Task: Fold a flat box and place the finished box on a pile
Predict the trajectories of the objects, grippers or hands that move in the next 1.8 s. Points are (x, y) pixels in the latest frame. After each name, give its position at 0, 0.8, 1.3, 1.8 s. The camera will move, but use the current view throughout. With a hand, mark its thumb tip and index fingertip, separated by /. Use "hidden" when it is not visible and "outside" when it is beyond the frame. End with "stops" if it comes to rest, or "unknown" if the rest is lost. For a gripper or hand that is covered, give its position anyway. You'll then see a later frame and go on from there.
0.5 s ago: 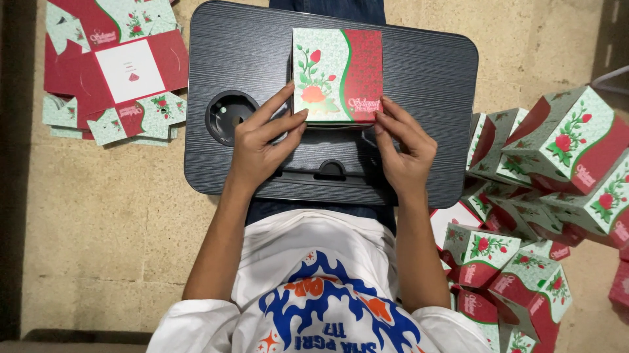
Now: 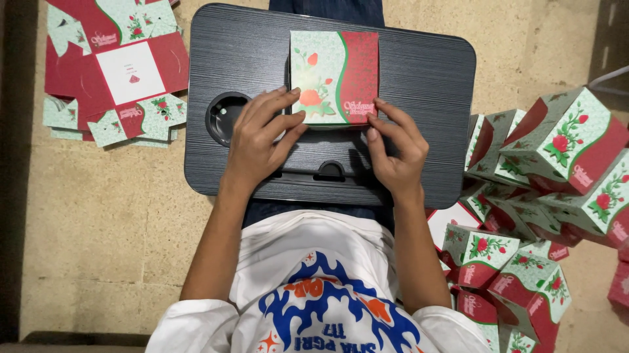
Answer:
red and mint floral box: (334, 78) (337, 79) (370, 97) outside
left hand: (307, 123)/(306, 114) (331, 135)/(319, 52) (313, 162)/(295, 79) (155, 191)/(145, 171)
right hand: (375, 126)/(373, 116) (349, 127)/(372, 54) (372, 156)/(411, 94) outside/(607, 314)

